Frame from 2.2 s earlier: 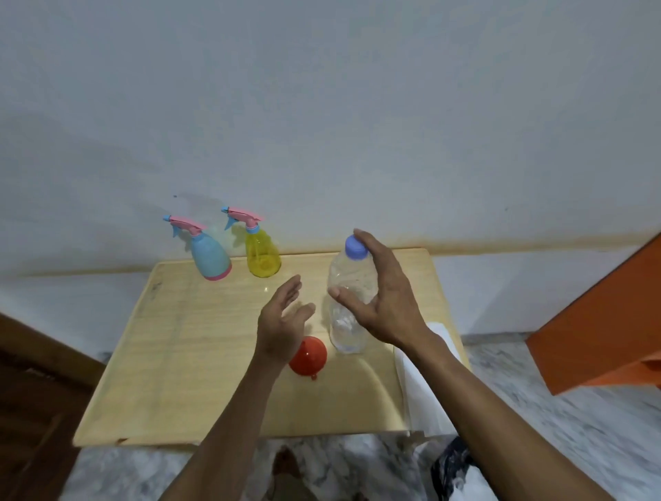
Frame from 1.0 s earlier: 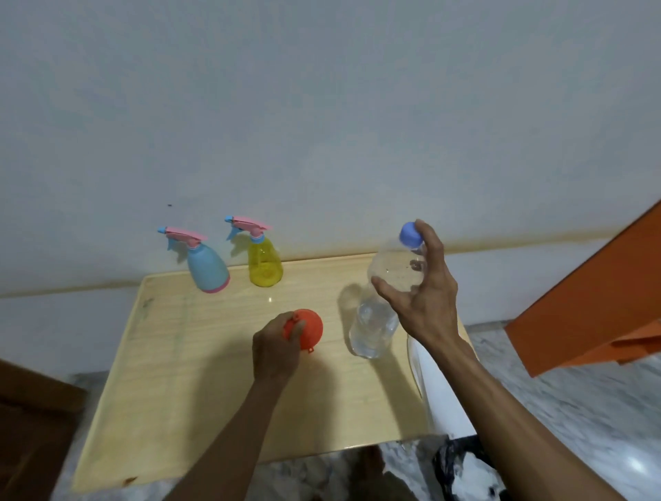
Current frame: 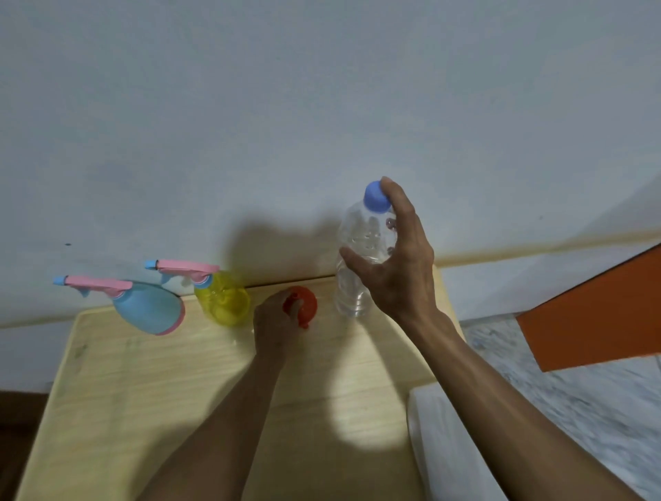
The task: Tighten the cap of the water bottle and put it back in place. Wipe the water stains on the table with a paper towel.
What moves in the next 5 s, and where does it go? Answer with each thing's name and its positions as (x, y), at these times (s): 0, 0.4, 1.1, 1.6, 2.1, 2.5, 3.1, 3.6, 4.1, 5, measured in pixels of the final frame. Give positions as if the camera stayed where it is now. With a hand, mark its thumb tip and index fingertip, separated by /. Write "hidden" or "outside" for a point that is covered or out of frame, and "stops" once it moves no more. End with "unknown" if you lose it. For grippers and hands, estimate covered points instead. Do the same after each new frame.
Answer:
white paper towel sheet: hidden hidden (463, 456) (463, 456) (471, 463) (442, 466) (330, 407) (327, 379) (323, 377) (235, 368)
left hand: (298, 303)/(294, 295) (301, 308)/(284, 294) (382, 416)/(373, 380) (448, 450)/(457, 423) (464, 449)/(458, 443) (446, 440)/(436, 436) (323, 363)/(326, 344) (315, 359)/(323, 344) (306, 380)/(323, 357) (216, 374)/(227, 348)
right hand: (347, 251)/(386, 184) (338, 266)/(388, 187) (541, 482)/(556, 459) (475, 484)/(488, 478) (476, 486)/(472, 489) (487, 483)/(483, 486) (369, 423)/(372, 420) (348, 397)/(353, 384) (316, 400)/(340, 380) (223, 395)/(245, 367)

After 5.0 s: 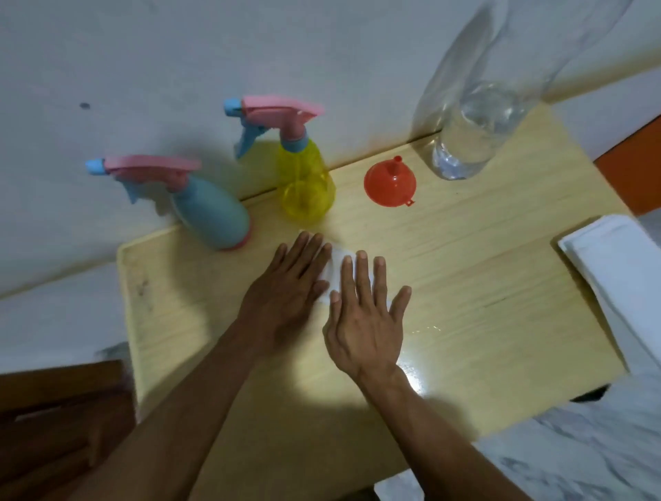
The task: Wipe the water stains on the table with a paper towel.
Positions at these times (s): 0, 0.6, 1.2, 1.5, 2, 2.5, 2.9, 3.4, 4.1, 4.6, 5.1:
white paper towel sheet: (335, 269) (252, 315) (261, 352) (307, 346) (378, 325) (452, 301) (463, 319) (354, 371) (344, 423) (471, 379) (564, 391)
left hand: (324, 274)/(318, 249) (241, 335)/(227, 301) (273, 377)/(234, 355) (324, 367)/(283, 351) (403, 345)/(358, 333) (479, 327)/(439, 299) (465, 350)/(447, 305) (354, 411)/(335, 362) (359, 467)/(326, 433) (499, 420)/(461, 384) (580, 430)/(551, 401)
right hand: (339, 295)/(353, 261) (266, 337)/(261, 300) (292, 350)/(267, 323) (341, 339)/(311, 314) (414, 315)/(380, 294) (490, 300)/(462, 269) (500, 348)/(494, 306) (377, 407)/(380, 358) (388, 443)/(364, 399) (526, 402)/(496, 355) (621, 404)/(604, 389)

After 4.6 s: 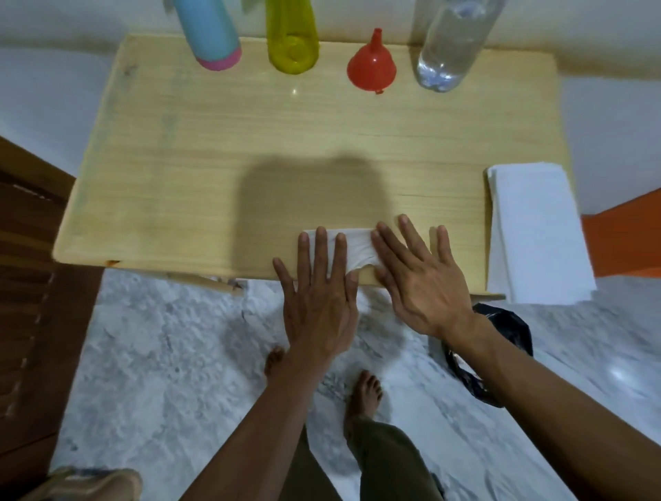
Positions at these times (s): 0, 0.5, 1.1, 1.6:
white paper towel sheet: (352, 248) (429, 288) (639, 462) outside
left hand: (350, 272)/(336, 237) (409, 298)/(404, 280) (637, 456)/(616, 442) outside
right hand: (380, 267)/(380, 232) (458, 301)/(452, 287) outside outside

